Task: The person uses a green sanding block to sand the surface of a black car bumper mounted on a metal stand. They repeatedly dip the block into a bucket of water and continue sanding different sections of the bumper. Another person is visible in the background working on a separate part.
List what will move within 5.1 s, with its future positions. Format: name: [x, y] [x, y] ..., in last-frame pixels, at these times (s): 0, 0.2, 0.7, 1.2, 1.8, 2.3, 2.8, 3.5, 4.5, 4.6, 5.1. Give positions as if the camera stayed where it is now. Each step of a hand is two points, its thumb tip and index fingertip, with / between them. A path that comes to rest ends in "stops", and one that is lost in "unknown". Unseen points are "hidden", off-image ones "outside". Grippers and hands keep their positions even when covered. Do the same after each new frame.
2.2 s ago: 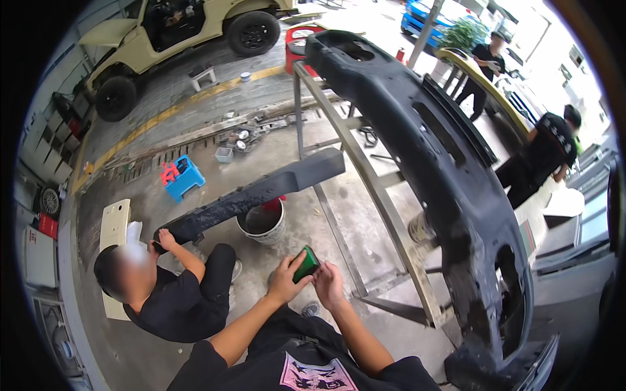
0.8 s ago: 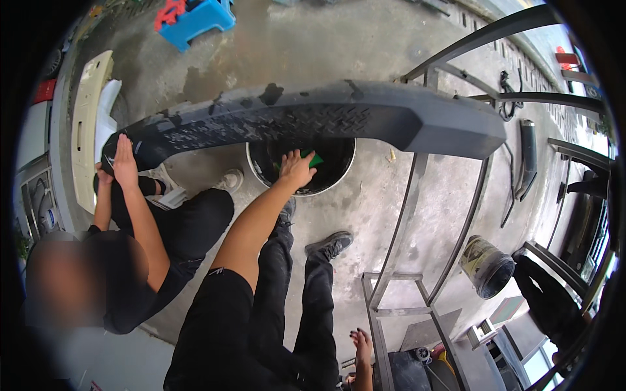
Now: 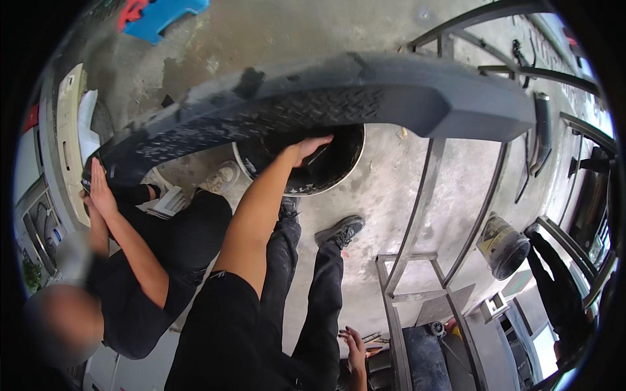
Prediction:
green sanding block: [315, 153] [332, 166] [441, 328] outside outside outside outside outside outside stops
left hand: [331, 138]/[332, 149] [339, 150]/[342, 161] [439, 338]/[460, 314] outside outside outside outside outside outside stops
right hand: [349, 335]/[346, 327] [339, 327]/[337, 316] [366, 390]/[376, 370] outside outside stops

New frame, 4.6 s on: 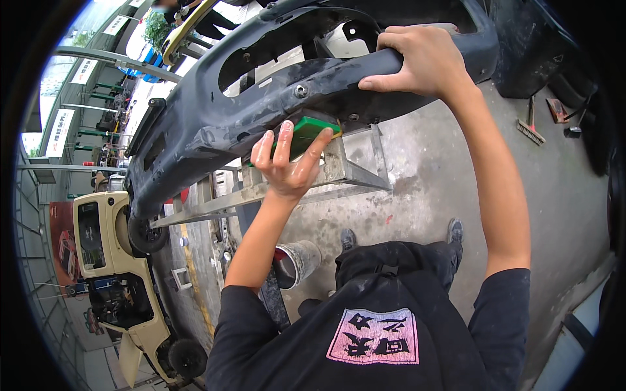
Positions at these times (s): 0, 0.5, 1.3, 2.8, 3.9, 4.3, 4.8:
green sanding block: [301, 138] [295, 138] [298, 140] [284, 139] [319, 127] [316, 139] [320, 126]
left hand: [307, 137]/[322, 129] [305, 139]/[317, 127] [302, 138]/[312, 128] [298, 140]/[313, 128] [322, 127]/[341, 118] [320, 139]/[332, 125] [318, 131]/[333, 121]

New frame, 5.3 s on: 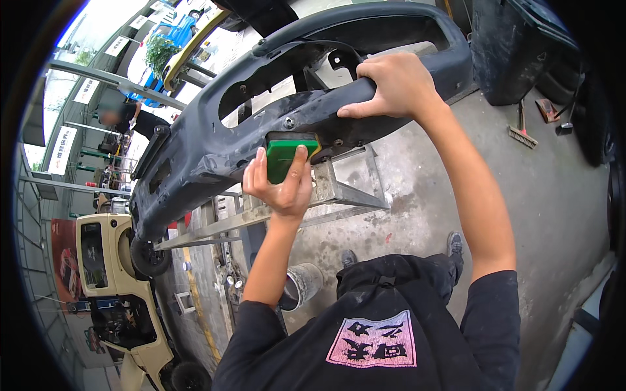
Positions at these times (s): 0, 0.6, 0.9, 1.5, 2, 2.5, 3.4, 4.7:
green sanding block: [290, 159] [307, 159] [306, 153] [310, 154] [302, 159] [288, 160] [288, 154] [294, 161]
left hand: [303, 158]/[314, 147] [324, 158]/[333, 149] [323, 155]/[330, 144] [311, 160]/[323, 149] [309, 156]/[325, 148] [303, 157]/[321, 146] [301, 155]/[313, 146] [301, 170]/[308, 155]

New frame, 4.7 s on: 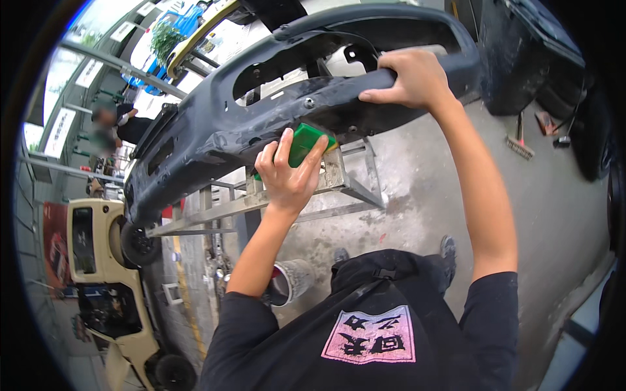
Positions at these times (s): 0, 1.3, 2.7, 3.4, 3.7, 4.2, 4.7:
green sanding block: [305, 146] [284, 180] [284, 183] [284, 183] [285, 184] [288, 190] [269, 202]
left hand: [311, 156]/[321, 140] [302, 186]/[287, 169] [302, 186]/[286, 171] [302, 186]/[285, 172] [303, 188]/[285, 173] [306, 194]/[288, 179] [293, 199]/[265, 190]
right hand: [362, 98]/[387, 71] [350, 117]/[342, 71] [354, 119]/[340, 72] [350, 118]/[342, 72] [355, 118]/[342, 72] [355, 123]/[345, 75] [344, 124]/[330, 78]

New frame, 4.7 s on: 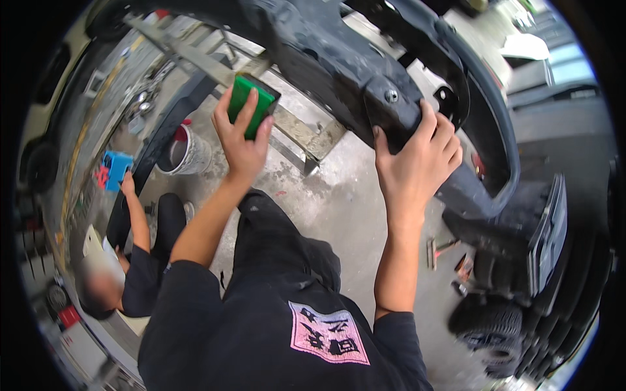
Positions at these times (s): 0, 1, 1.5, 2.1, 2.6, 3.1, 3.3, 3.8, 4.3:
green sanding block: [250, 106] [375, 142] [390, 153] [380, 146] [350, 152] [365, 156] [359, 148] [359, 144] [352, 134]
left hand: [270, 123]/[260, 94] [398, 153]/[367, 126] [408, 163]/[383, 132] [406, 164]/[375, 131] [375, 155]/[321, 139] [387, 151]/[346, 133] [388, 147]/[344, 128] [387, 145]/[345, 125] [379, 137]/[337, 119]
right hand: [381, 131]/[424, 101] [424, 171]/[433, 120] [430, 167]/[440, 119] [431, 170]/[439, 123] [433, 171]/[441, 123] [433, 174]/[443, 127] [433, 174]/[444, 126] stops

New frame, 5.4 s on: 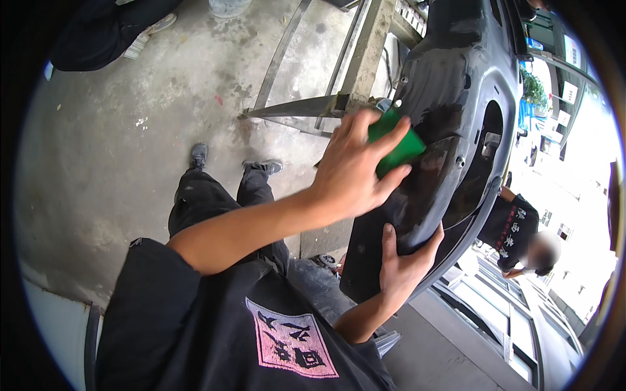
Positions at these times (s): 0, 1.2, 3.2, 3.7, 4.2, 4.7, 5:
green sanding block: [394, 142] [400, 186] [401, 175] [405, 166] [403, 166] [396, 193] [401, 186]
left hand: [402, 170]/[409, 120] [406, 207]/[428, 160] [398, 202]/[416, 156] [403, 198]/[413, 148] [402, 197]/[420, 148] [403, 211]/[420, 160] [410, 208]/[423, 153]
right hand: [386, 226]/[434, 215] [385, 226]/[433, 214] [385, 224]/[423, 198] [392, 235]/[443, 186] [392, 236]/[440, 188] stops

